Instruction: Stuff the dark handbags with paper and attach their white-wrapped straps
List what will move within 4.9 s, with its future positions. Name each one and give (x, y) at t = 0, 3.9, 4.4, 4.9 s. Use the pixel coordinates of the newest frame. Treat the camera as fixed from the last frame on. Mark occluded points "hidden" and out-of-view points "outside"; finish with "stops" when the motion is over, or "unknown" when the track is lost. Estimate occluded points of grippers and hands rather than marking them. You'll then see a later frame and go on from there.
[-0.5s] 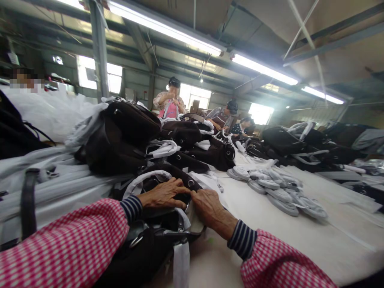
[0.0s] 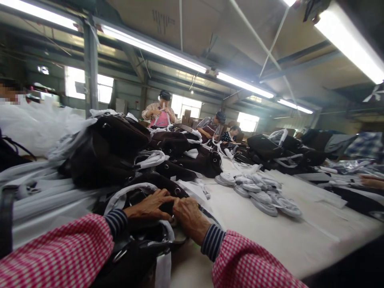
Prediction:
dark handbag with white-wrapped handles: (141, 244) hidden (85, 244) (87, 252)

